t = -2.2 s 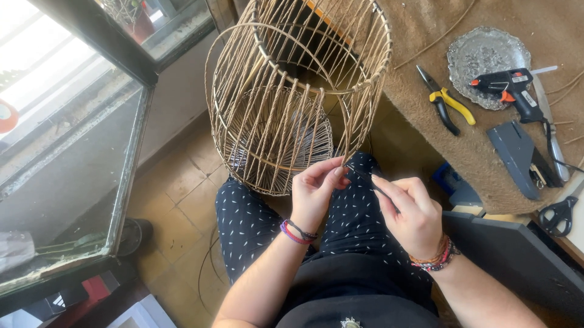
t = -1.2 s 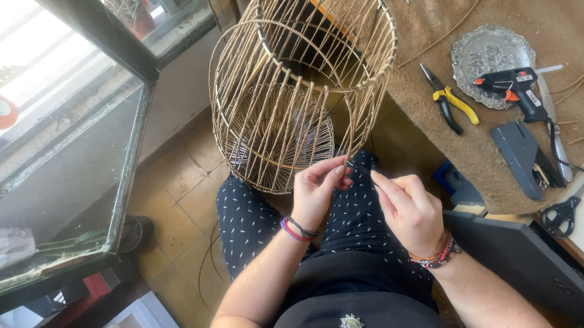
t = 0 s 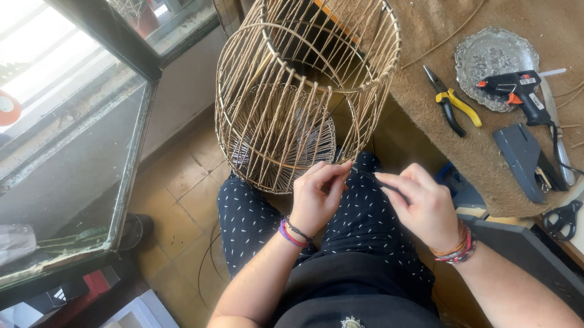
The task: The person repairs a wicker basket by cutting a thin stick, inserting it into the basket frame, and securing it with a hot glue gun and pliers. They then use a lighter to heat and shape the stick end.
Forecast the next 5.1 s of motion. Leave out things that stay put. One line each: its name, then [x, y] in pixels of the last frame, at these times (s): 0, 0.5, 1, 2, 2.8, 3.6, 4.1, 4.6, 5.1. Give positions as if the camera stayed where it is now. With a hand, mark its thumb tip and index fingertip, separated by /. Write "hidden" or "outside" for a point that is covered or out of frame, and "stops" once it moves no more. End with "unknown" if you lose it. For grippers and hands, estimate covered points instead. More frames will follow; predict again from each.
wicker basket: [304, 93] [303, 91] [302, 91] [301, 87] [299, 87] [299, 86] [299, 85] [299, 82] [302, 80]
black tweezers: [387, 187] [386, 186] [374, 182] [379, 183] [376, 184] [379, 187] [382, 190] [391, 190] [446, 111]
right hand: [385, 188]/[379, 178] [382, 187]/[376, 177] [383, 185]/[370, 180] [373, 185]/[368, 175] [370, 185]/[368, 174] [378, 186]/[374, 179] [385, 193]/[379, 185] [391, 193]/[386, 187] [444, 123]/[447, 108]

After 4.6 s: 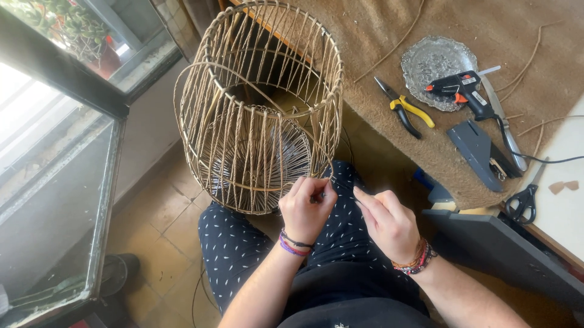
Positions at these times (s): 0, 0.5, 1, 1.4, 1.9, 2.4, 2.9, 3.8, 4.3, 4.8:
wicker basket: [258, 108] [260, 106] [261, 107] [268, 108] [268, 110] [257, 117] [245, 126] [247, 122] [253, 120] [253, 121]
black tweezers: [359, 200] [400, 118] [394, 81] [403, 89] stops
dark gray stapler: [481, 154] [481, 154] [481, 154] [481, 154] [480, 153] [357, 199] [300, 201] [305, 190] [307, 186] [333, 189]
left hand: [324, 183]/[327, 185] [311, 181]/[312, 181] [309, 184]/[311, 182] [320, 184]/[321, 183] [333, 183]/[336, 182] [302, 193]/[304, 193] [283, 196]/[284, 196] [289, 190]/[289, 191] [295, 187]/[298, 188] [301, 189]/[302, 184]
right hand: [361, 202]/[355, 196] [401, 129]/[401, 115] [404, 100]/[405, 84] [452, 166]/[482, 143] [469, 179]/[501, 162] [371, 214]/[364, 181] [326, 206]/[321, 179] [343, 184]/[330, 175] [335, 191]/[332, 166] [352, 202]/[353, 179]

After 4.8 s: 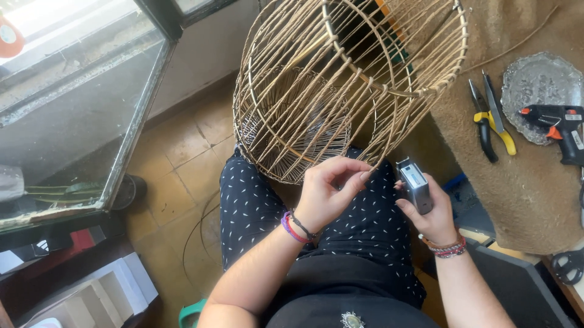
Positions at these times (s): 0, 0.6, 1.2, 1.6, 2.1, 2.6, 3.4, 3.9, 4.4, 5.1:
wicker basket: [342, 84] [345, 88] [359, 79] [360, 84] [364, 89] [361, 90] [360, 91] [357, 90] stops
dark gray stapler: [414, 186] [407, 191] [534, 176] [557, 183] stops
left hand: [368, 174]/[369, 169] [371, 178]/[373, 175] [380, 179]/[382, 174] [387, 177]/[387, 175] [384, 183]/[388, 180] [381, 184]/[385, 184] [375, 186]/[380, 185] [376, 189]/[379, 187] [375, 186]/[374, 186] [381, 188]/[375, 190]
right hand: [398, 201]/[406, 179] [425, 228]/[393, 182] [504, 194]/[551, 184] [512, 178]/[533, 167] [397, 180]/[396, 170] [394, 178]/[389, 172] [388, 185]/[388, 177] [383, 181]/[382, 175] [379, 180]/[379, 180] [377, 180]/[378, 181]

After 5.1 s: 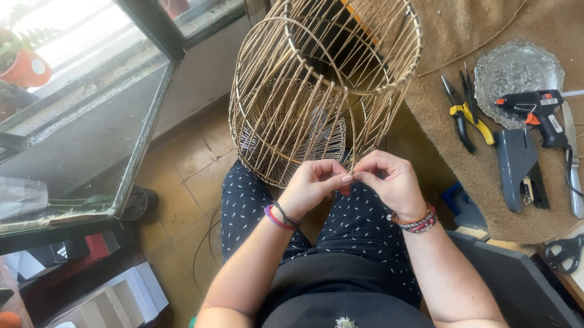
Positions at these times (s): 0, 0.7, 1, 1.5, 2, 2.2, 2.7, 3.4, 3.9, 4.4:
wicker basket: [322, 89] [326, 78] [334, 78] [336, 80] [330, 86] [328, 87] [324, 83] [313, 89] [313, 89] [321, 83]
dark gray stapler: [519, 169] [519, 169] [526, 160] [501, 176] [383, 180] [380, 176] [364, 190] [354, 190] [353, 188] [371, 191]
left hand: [354, 179]/[349, 182] [357, 170]/[359, 169] [359, 166]/[362, 168] [356, 171]/[354, 174] [331, 177]/[350, 156] [335, 177]/[345, 148] [331, 184]/[336, 153] [324, 184]/[330, 154] [325, 183]/[331, 152] [328, 184]/[335, 153]
right hand: [351, 172]/[352, 173] [415, 172]/[424, 174] [495, 186]/[540, 169] [485, 206]/[487, 194] [366, 205]/[358, 188] [366, 200]/[376, 195] [363, 204]/[356, 185] [353, 205]/[347, 184] [347, 200]/[345, 187] [366, 207]/[362, 184]

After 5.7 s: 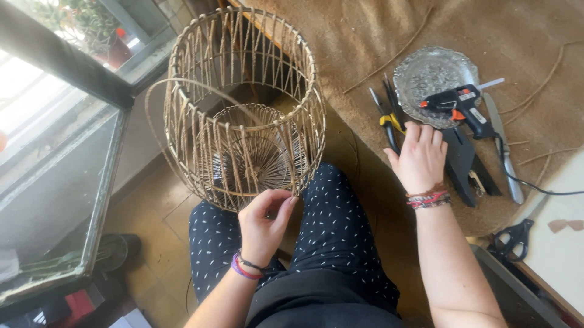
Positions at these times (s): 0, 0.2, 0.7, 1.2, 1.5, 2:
yellow and black pliers: [389, 121] [395, 144] [320, 199] [313, 196] [316, 197] [320, 198]
right hand: [390, 154]/[410, 127] [391, 174]/[409, 151] [331, 208]/[312, 202] [325, 203]/[305, 188] [326, 199]/[309, 195] [333, 199]/[318, 190]

